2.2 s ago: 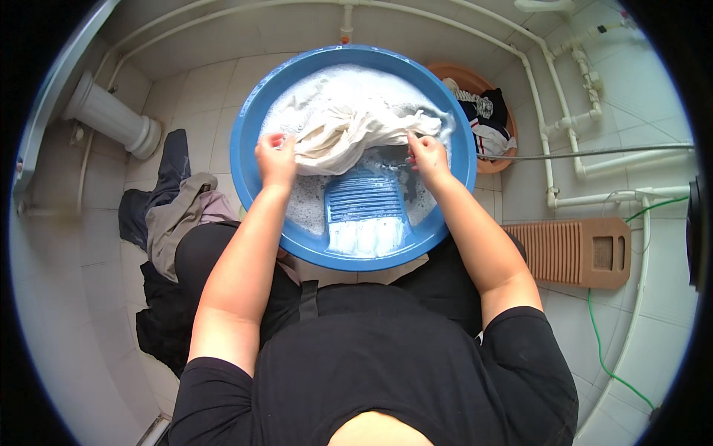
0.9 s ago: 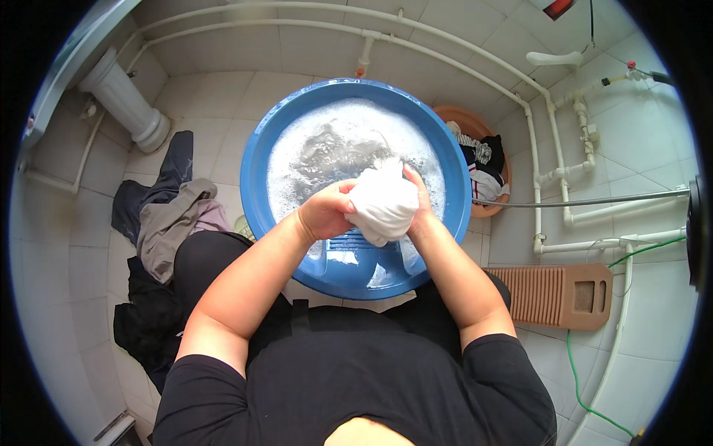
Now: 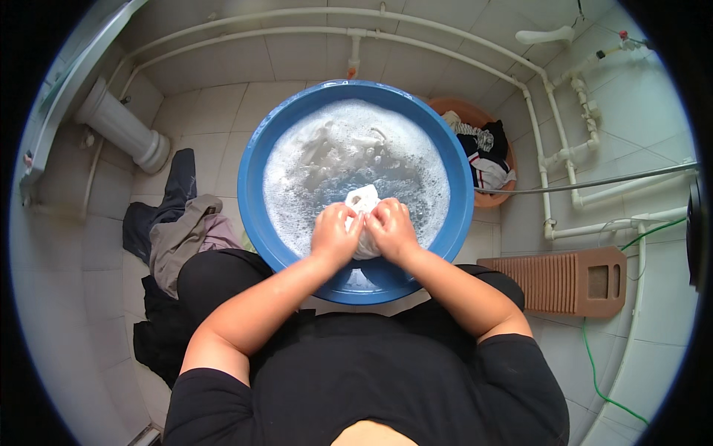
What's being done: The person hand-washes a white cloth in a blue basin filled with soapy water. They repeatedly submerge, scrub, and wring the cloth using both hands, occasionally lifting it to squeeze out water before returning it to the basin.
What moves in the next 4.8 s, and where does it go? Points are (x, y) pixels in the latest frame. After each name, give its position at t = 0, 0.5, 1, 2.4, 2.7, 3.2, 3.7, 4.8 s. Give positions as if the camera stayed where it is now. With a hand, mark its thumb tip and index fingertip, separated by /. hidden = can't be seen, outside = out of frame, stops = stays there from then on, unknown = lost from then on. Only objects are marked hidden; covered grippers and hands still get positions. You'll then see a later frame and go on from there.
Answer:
white cloth: (362, 219) (359, 226) (359, 226) (361, 242) (358, 240) (361, 189) (344, 175) (362, 232)
left hand: (359, 217)/(351, 212) (349, 201)/(341, 201) (347, 200)/(339, 205) (355, 236)/(351, 239) (350, 211)/(347, 222) (303, 169)/(299, 172) (331, 185)/(320, 189) (349, 199)/(344, 183)
right hand: (367, 215)/(375, 217) (363, 209)/(372, 204) (362, 206)/(371, 198) (355, 260)/(361, 245) (353, 228)/(353, 224) (405, 168)/(406, 167) (366, 170)/(375, 169) (373, 206)/(367, 210)

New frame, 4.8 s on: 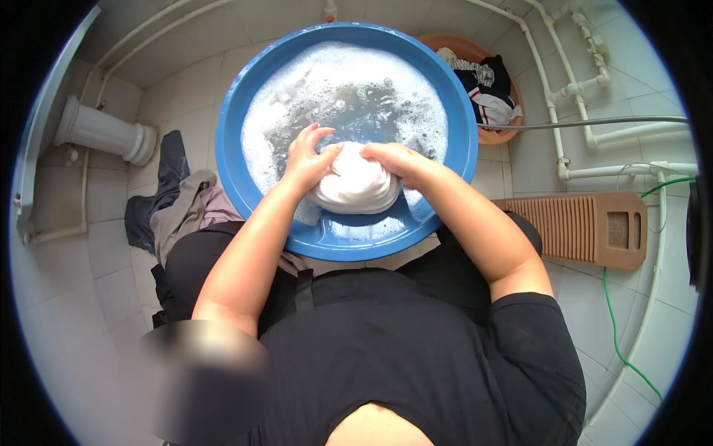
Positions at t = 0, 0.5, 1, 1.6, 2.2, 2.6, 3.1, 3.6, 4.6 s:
white cloth: (355, 181) (347, 177) (351, 172) (355, 189) (355, 197) (353, 179) (351, 168) (354, 168) (355, 182)
left hand: (337, 148)/(330, 132) (350, 190)/(347, 177) (349, 176)/(346, 168) (347, 180)/(340, 178) (345, 168)/(338, 172) (341, 163)/(334, 166) (340, 148)/(331, 156) (334, 141)/(329, 142) (345, 151)/(338, 155)
right hand: (363, 151)/(359, 157) (358, 196)/(364, 189) (358, 185)/(365, 175) (353, 189)/(363, 178) (349, 183)/(362, 181) (348, 183)/(355, 163) (346, 170)/(358, 149) (345, 150)/(362, 134) (351, 148)/(359, 151)

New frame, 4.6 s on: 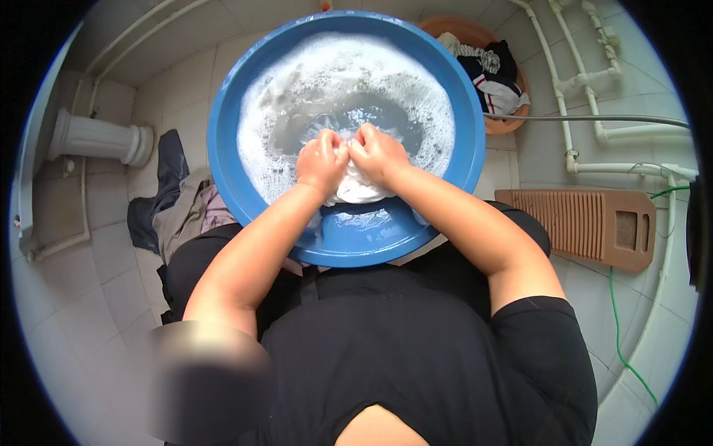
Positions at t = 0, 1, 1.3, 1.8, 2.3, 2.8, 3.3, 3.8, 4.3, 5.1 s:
white cloth: (356, 181) (354, 197) (353, 165) (352, 143) (349, 134) (351, 136) (351, 135) (331, 140) (338, 136) (352, 139)
left hand: (345, 149)/(338, 152) (349, 156)/(347, 166) (330, 135)/(324, 133) (333, 153)/(324, 137) (307, 128)/(311, 126) (325, 174)/(324, 160) (284, 117)/(308, 105) (294, 110)/(324, 109) (314, 125)/(340, 134) (310, 118)/(327, 115)
right hand: (352, 147)/(361, 148) (351, 160)/(355, 163) (365, 145)/(372, 120) (390, 103)/(380, 108) (425, 78)/(426, 67) (414, 93)/(400, 85) (386, 106)/(393, 104) (321, 147)/(319, 128) (314, 168)/(323, 170) (386, 101)/(396, 95)

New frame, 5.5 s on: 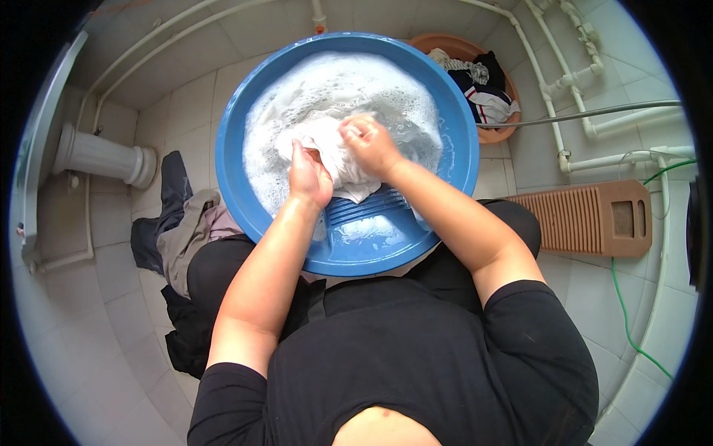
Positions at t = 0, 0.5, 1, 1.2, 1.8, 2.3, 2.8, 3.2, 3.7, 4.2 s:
white cloth: (338, 154) (331, 153) (354, 153) (346, 154) (331, 151) (356, 154) (340, 147) (331, 151) (346, 150) (378, 99)
left hand: (297, 137)/(323, 128) (325, 148)/(349, 151) (314, 139)/(338, 132) (305, 141)/(325, 132) (330, 145)/(348, 149) (329, 140)/(348, 139) (301, 138)/(331, 137) (329, 146)/(347, 151) (320, 130)/(333, 133) (341, 155)/(343, 145)
right hand: (343, 136)/(344, 129) (327, 164)/(336, 174) (389, 108)/(404, 103) (375, 145)/(386, 134) (333, 164)/(341, 167) (388, 108)/(397, 114) (323, 174)/(329, 162) (332, 163)/(341, 171) (331, 168)/(342, 157) (439, 54)/(393, 45)

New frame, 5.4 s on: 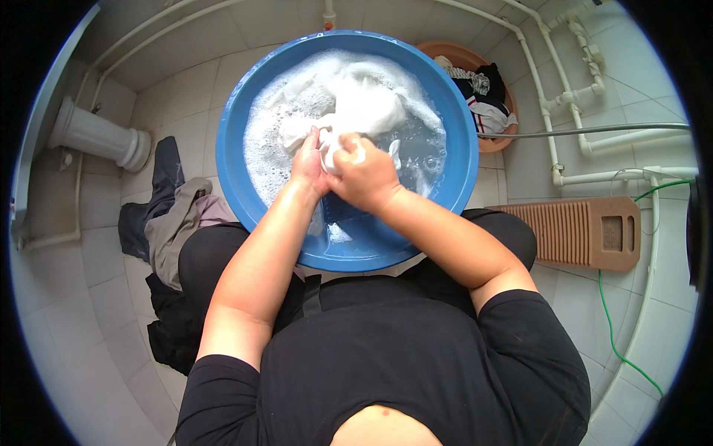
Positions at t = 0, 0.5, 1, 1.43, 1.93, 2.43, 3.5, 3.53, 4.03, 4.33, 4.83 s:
white cloth: (354, 117) (356, 140) (352, 145) (341, 150) (347, 153) (358, 149) (361, 151) (366, 150) (373, 138) (370, 153) (349, 136)
left hand: (313, 126)/(337, 124) (353, 150)/(355, 148) (313, 137)/(341, 144) (329, 149)/(345, 153) (337, 143)/(360, 146) (324, 138)/(346, 134) (341, 137)/(345, 114) (350, 147)/(345, 116) (314, 127)/(319, 119) (341, 143)/(319, 126) (303, 146)/(295, 139)
right hand: (335, 171)/(343, 158) (388, 148)/(396, 139) (322, 196)/(327, 181) (311, 196)/(319, 195) (350, 145)/(355, 144) (378, 136)/(390, 138) (378, 123)/(367, 122) (388, 113)/(371, 113) (439, 105)/(427, 109) (407, 131)/(423, 127) (392, 137)/(399, 126)

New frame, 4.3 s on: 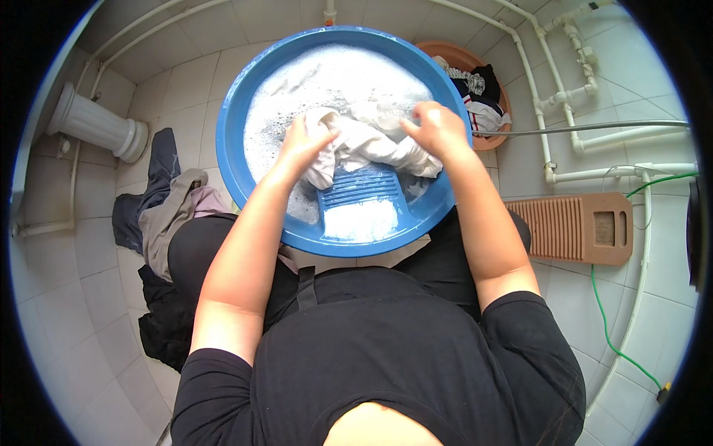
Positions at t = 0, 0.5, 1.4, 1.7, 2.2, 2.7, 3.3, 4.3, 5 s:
white cloth: (365, 143) (345, 128) (344, 126) (368, 136) (367, 150) (358, 132) (355, 133) (354, 149) (354, 142)
left hand: (338, 132)/(317, 116) (300, 137)/(292, 130) (290, 126)/(304, 123) (304, 115)/(335, 120) (317, 132)/(329, 142) (296, 128)/(300, 124) (314, 119)/(333, 117) (328, 119)/(337, 122) (330, 137)/(335, 145)
right hand: (403, 122)/(417, 119) (387, 130)/(394, 121) (366, 126)/(369, 109) (326, 165)/(304, 156) (304, 175)/(317, 178) (332, 148)/(338, 121) (356, 135)/(357, 117) (358, 114)/(361, 121) (383, 135)/(381, 132)

